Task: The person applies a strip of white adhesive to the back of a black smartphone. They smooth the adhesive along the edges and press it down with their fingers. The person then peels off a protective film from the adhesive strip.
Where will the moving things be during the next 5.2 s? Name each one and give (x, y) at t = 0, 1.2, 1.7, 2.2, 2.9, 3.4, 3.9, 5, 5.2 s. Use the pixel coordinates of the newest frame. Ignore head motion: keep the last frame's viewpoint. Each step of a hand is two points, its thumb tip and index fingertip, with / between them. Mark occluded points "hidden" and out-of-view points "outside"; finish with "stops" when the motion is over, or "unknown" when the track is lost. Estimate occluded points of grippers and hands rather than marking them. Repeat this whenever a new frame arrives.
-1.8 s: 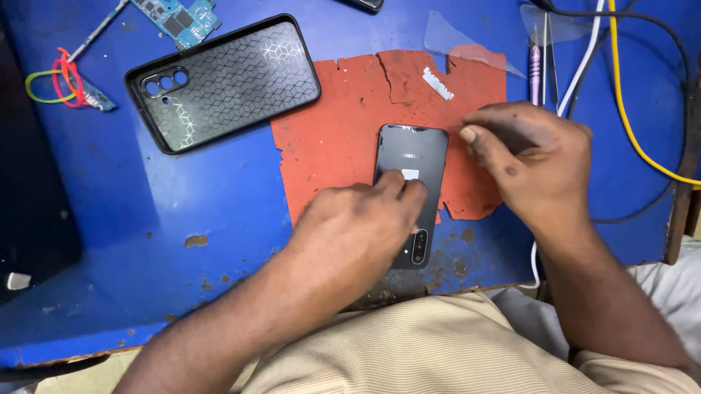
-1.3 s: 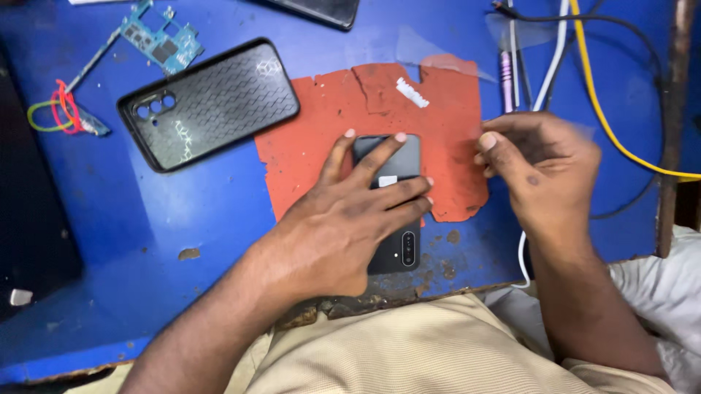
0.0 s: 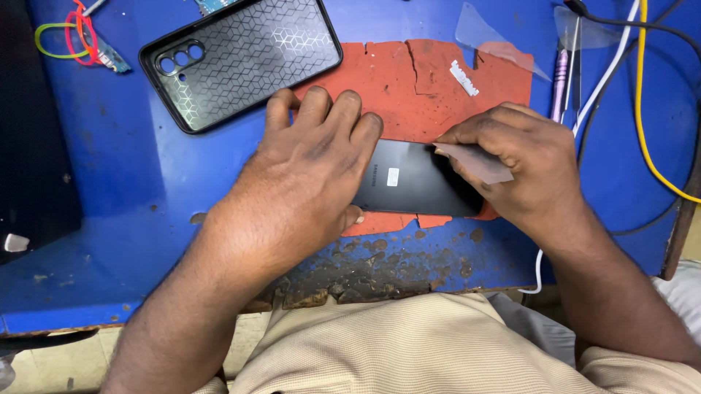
crumpled clear plastic film: (478, 163) (477, 164) (473, 166) (469, 164) (467, 162) (453, 167) (447, 169) (440, 173) (444, 173)
right hand: (442, 157)/(451, 139) (437, 157)/(446, 140) (433, 153)/(446, 141) (433, 154)/(445, 140) (432, 156)/(440, 142) (417, 158)/(425, 143) (411, 153)/(423, 142) stops

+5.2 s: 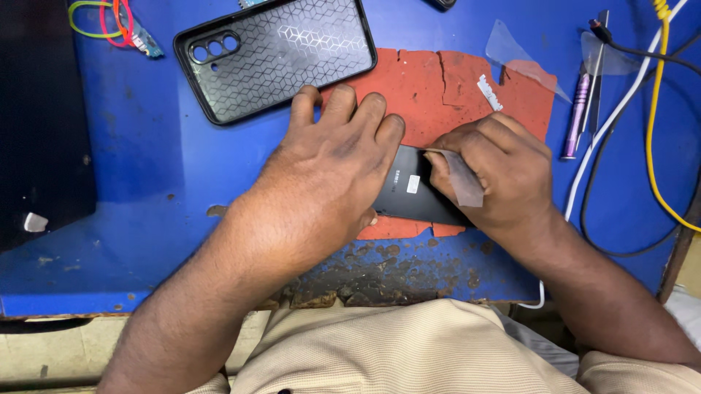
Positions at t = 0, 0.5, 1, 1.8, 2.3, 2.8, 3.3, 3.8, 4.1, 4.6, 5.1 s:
black smartphone: (427, 187) (426, 187) (426, 188) (442, 186) stops
crumpled clear plastic film: (461, 177) (457, 177) (456, 179) (597, 70) stops
half razor blade: (490, 93) (490, 93) (490, 93) (491, 86) (489, 105) (508, 123) (448, 139) (432, 146) (432, 146) (427, 146) (413, 143)
left hand: (367, 208)/(381, 135) (367, 205)/(381, 136) (367, 209)/(381, 136) (366, 209)/(384, 136) (373, 220)/(388, 139) (371, 224)/(392, 146) (376, 214)/(392, 136) (380, 206)/(386, 132) (380, 207)/(387, 132) (380, 214)/(390, 128) (376, 212)/(384, 130)
right hand: (431, 153)/(445, 146) (430, 153)/(445, 147) (430, 153)/(446, 147) (520, 99)/(530, 89) (496, 117)/(509, 93) (512, 135)/(518, 123) (463, 149)/(465, 129) (450, 156)/(445, 139) (450, 156)/(446, 139) (439, 158)/(437, 141) (430, 160)/(425, 141)

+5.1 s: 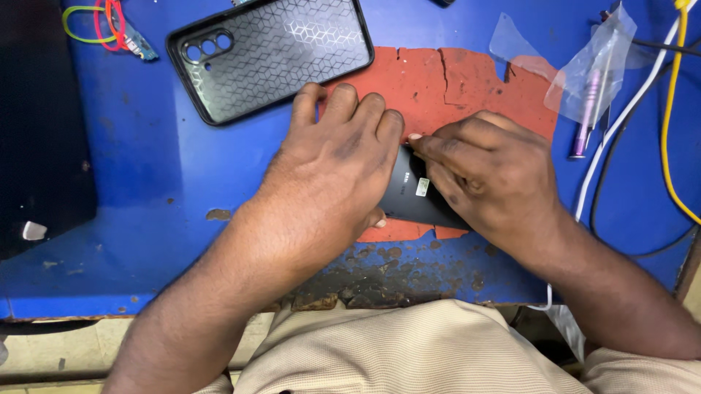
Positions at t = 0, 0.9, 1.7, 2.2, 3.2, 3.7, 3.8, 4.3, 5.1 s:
black smartphone: (440, 192) (448, 196) (444, 193) (446, 192) (444, 194) (448, 195) (450, 194) (449, 194) (453, 200)
half razor blade: (410, 143) (405, 143) (409, 144) (442, 151) (407, 148) (403, 144) (404, 144) (400, 138) (411, 142)
left hand: (373, 214)/(379, 131) (375, 219)/(372, 131) (375, 214)/(381, 130) (377, 216)/(389, 132) (376, 213)/(390, 132) (374, 221)/(382, 128) (373, 222)/(381, 129) (375, 217)/(383, 129) (376, 214)/(398, 129)
right hand: (427, 161)/(421, 142) (423, 152)/(417, 140) (430, 161)/(422, 144) (460, 168)/(453, 148) (427, 161)/(417, 144) (418, 154)/(414, 133) (415, 156)/(414, 135) (414, 141)/(411, 126) (425, 147)/(424, 130)

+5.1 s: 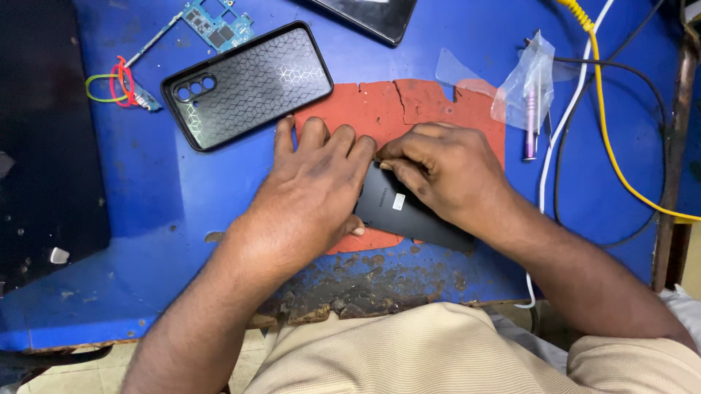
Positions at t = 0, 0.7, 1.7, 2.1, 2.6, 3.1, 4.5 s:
half razor blade: (377, 162) (390, 167) (399, 169) (384, 163) stops
left hand: (356, 228)/(363, 152) (355, 227)/(376, 150) (353, 228)/(380, 151) (355, 227)/(375, 150) (356, 230)/(377, 151) (357, 230)/(367, 154) (358, 226)/(365, 154)
right hand: (390, 166)/(386, 151) (402, 172)/(401, 160) (411, 176)/(409, 163) (394, 171)/(394, 156) (400, 173)/(398, 158) (391, 169)/(390, 154) (400, 167)/(392, 153)

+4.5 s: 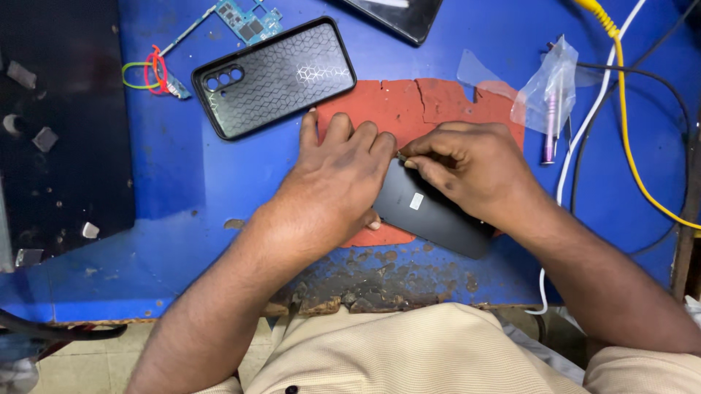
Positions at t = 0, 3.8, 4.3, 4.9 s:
half razor blade: (401, 159) hidden hidden (454, 136)
left hand: (372, 221)/(383, 149) (386, 233)/(379, 157) (389, 236)/(381, 158) (381, 232)/(372, 162)

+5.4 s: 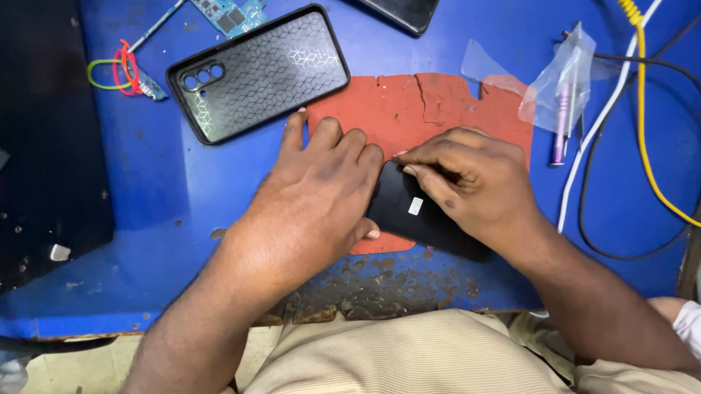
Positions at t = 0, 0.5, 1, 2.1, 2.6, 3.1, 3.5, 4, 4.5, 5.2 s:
half razor blade: (399, 162) (414, 170) (412, 170) (397, 165) (443, 137) (471, 139) (453, 171) (439, 170) (426, 173) (430, 180)
left hand: (373, 236)/(367, 161) (367, 231)/(363, 160) (366, 224)/(365, 164) (364, 213)/(369, 160) (364, 230)/(366, 164) (378, 223)/(362, 164) (392, 192)/(373, 152) (405, 171)/(405, 158) (414, 175)/(401, 173) (420, 184)/(409, 174)
right hand: (414, 169)/(408, 153) (429, 180)/(426, 168) (427, 182)/(424, 169) (412, 173)/(406, 158) (451, 142)/(450, 130) (474, 156)/(479, 145) (466, 159)/(472, 134) (454, 190)/(458, 178) (441, 176)/(449, 150) (448, 182)/(449, 175)

